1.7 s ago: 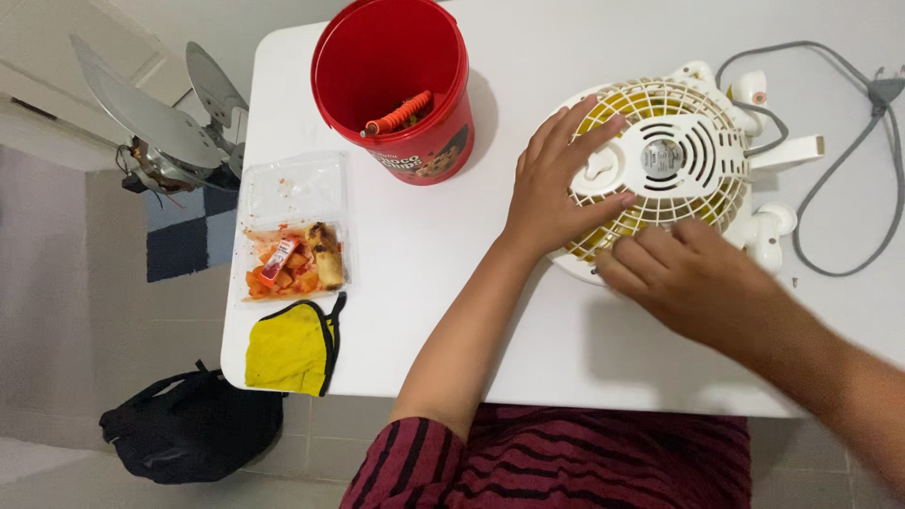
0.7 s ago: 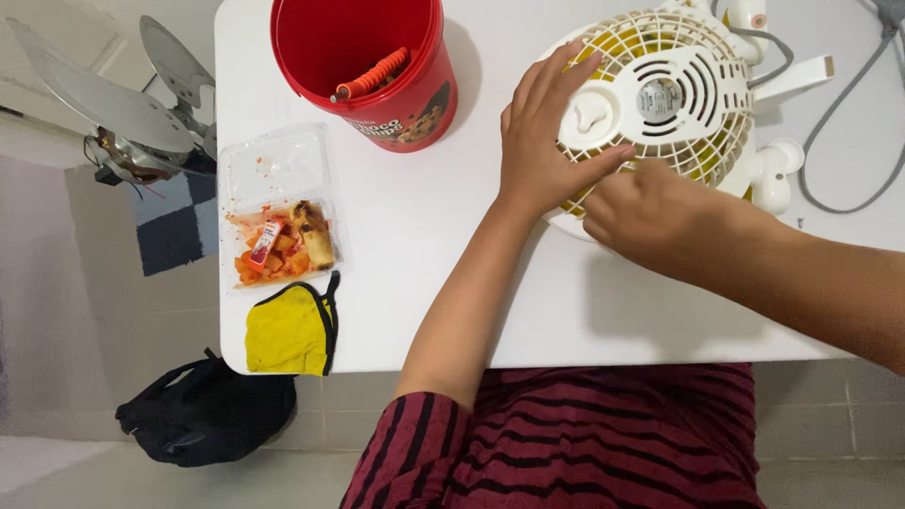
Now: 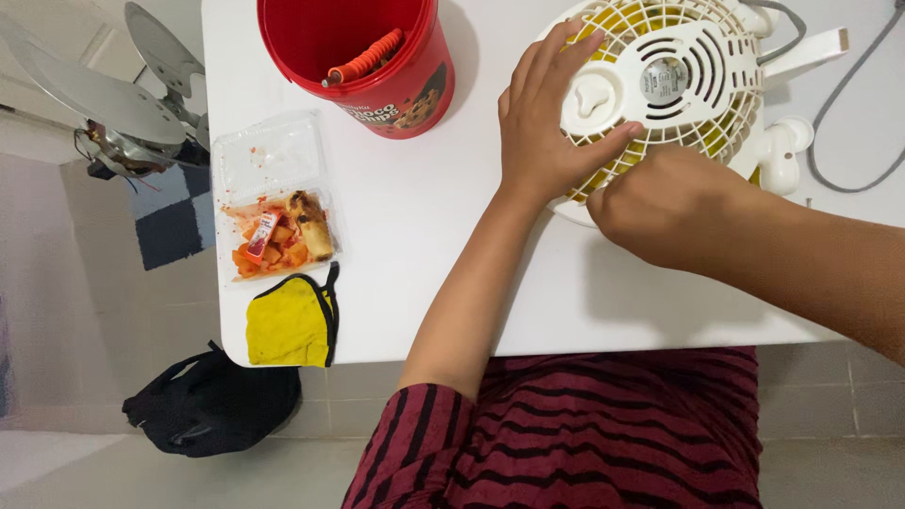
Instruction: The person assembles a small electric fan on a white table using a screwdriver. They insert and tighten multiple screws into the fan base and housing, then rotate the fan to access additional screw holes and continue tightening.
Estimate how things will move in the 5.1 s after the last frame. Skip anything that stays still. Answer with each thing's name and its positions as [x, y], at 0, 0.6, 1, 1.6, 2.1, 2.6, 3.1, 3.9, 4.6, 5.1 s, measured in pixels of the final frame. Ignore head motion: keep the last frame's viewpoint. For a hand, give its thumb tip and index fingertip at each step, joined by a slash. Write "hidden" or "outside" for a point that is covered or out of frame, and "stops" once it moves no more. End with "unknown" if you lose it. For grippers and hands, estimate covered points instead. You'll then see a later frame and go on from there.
small white electric fan with yellow blades: [655, 106] [651, 99] [653, 103] [654, 93] [652, 100] [649, 95] [640, 101] [640, 101] [640, 101] [634, 91]
black and yellow screwdriver: hidden hidden hidden hidden hidden hidden [768, 176] [867, 213] outside outside
left hand: [636, 130]/[597, 33] [639, 131]/[595, 36] [640, 129]/[596, 37] [644, 119]/[592, 31] [640, 127]/[593, 44] [638, 126]/[598, 27] [557, 204]/[494, 170] [677, 249]/[680, 256] [758, 270]/[749, 274] [777, 218]/[779, 207]
right hand: [627, 207]/[637, 209] [653, 203]/[622, 185] [642, 199]/[655, 201] [638, 196]/[648, 196] [654, 218]/[665, 220] [611, 234]/[629, 208] [770, 168]/[785, 152] outside/[894, 218] outside [880, 158]/[898, 156]

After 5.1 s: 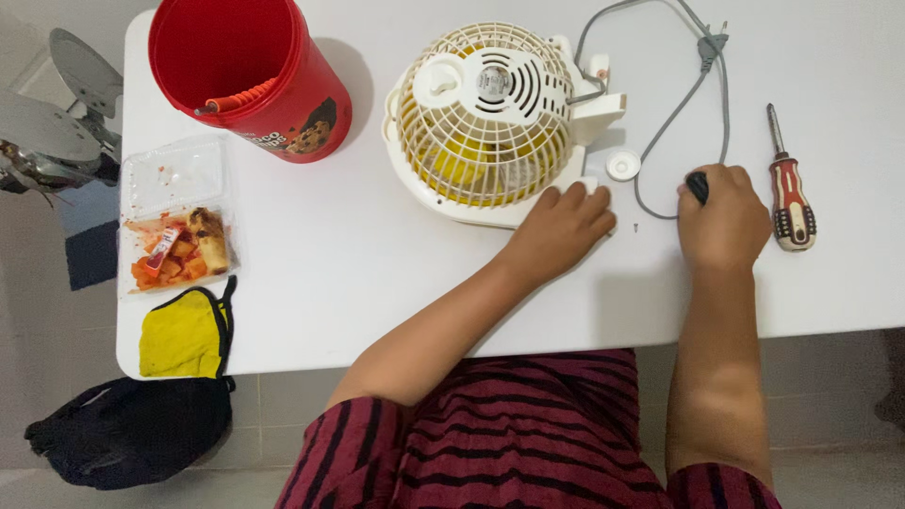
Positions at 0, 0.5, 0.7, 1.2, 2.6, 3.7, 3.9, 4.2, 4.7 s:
small white electric fan with yellow blades: [484, 124] [479, 121] [473, 129] [482, 133] [482, 129] [514, 128] stops
black and yellow screwdriver: [697, 187] [663, 186] [672, 189] [681, 212] [578, 180] [649, 234] [651, 238] [635, 249] [499, 253]
small metal screw: [635, 226] [635, 226] [635, 226] [635, 226] hidden hidden hidden [599, 231] [470, 244]
left hand: [599, 231]/[599, 221] [489, 271]/[493, 257] [427, 264]/[432, 250] [544, 292]/[552, 260] [447, 250]/[407, 207] [618, 252]/[616, 255] [606, 260]/[610, 259] [513, 287]/[516, 275] [405, 280]/[413, 278]
right hand: [677, 183]/[689, 182] [651, 188]/[658, 180] [660, 191]/[668, 180] [659, 210]/[667, 195] [560, 183]/[564, 125] [651, 230]/[646, 234] [649, 236]/[647, 235] [606, 241]/[608, 235] [472, 253]/[473, 239]

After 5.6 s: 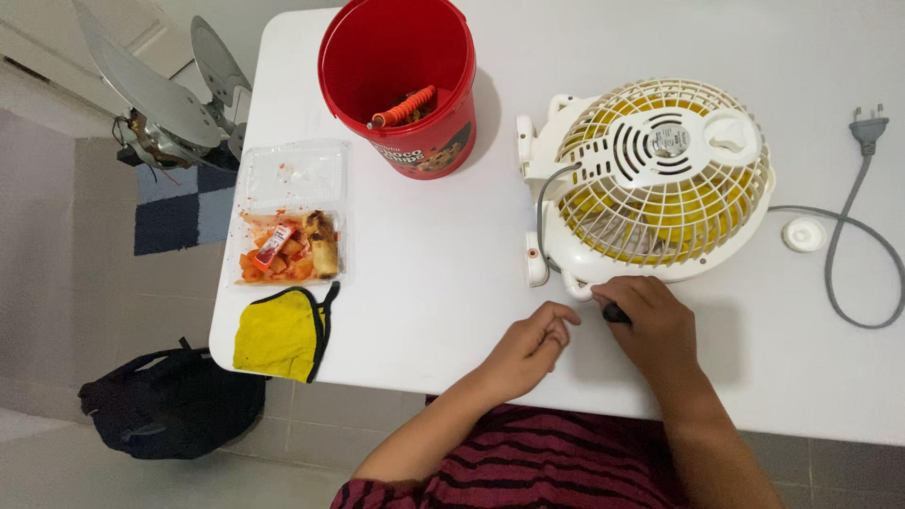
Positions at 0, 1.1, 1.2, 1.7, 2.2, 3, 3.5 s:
black and yellow screwdriver: [617, 312] [597, 313] [598, 308] [622, 309] [609, 314] [613, 319] [626, 361]
left hand: [558, 336]/[573, 323] [565, 334]/[578, 308] [564, 334]/[578, 307] [564, 328]/[562, 292] [563, 332]/[559, 289] [564, 330]/[562, 290] [580, 338]/[566, 295]
right hand: [603, 304]/[599, 288] [595, 307]/[587, 285] [594, 307]/[589, 285] [601, 301]/[600, 281] [601, 312]/[591, 287] [603, 312]/[595, 291] [586, 356]/[592, 331]

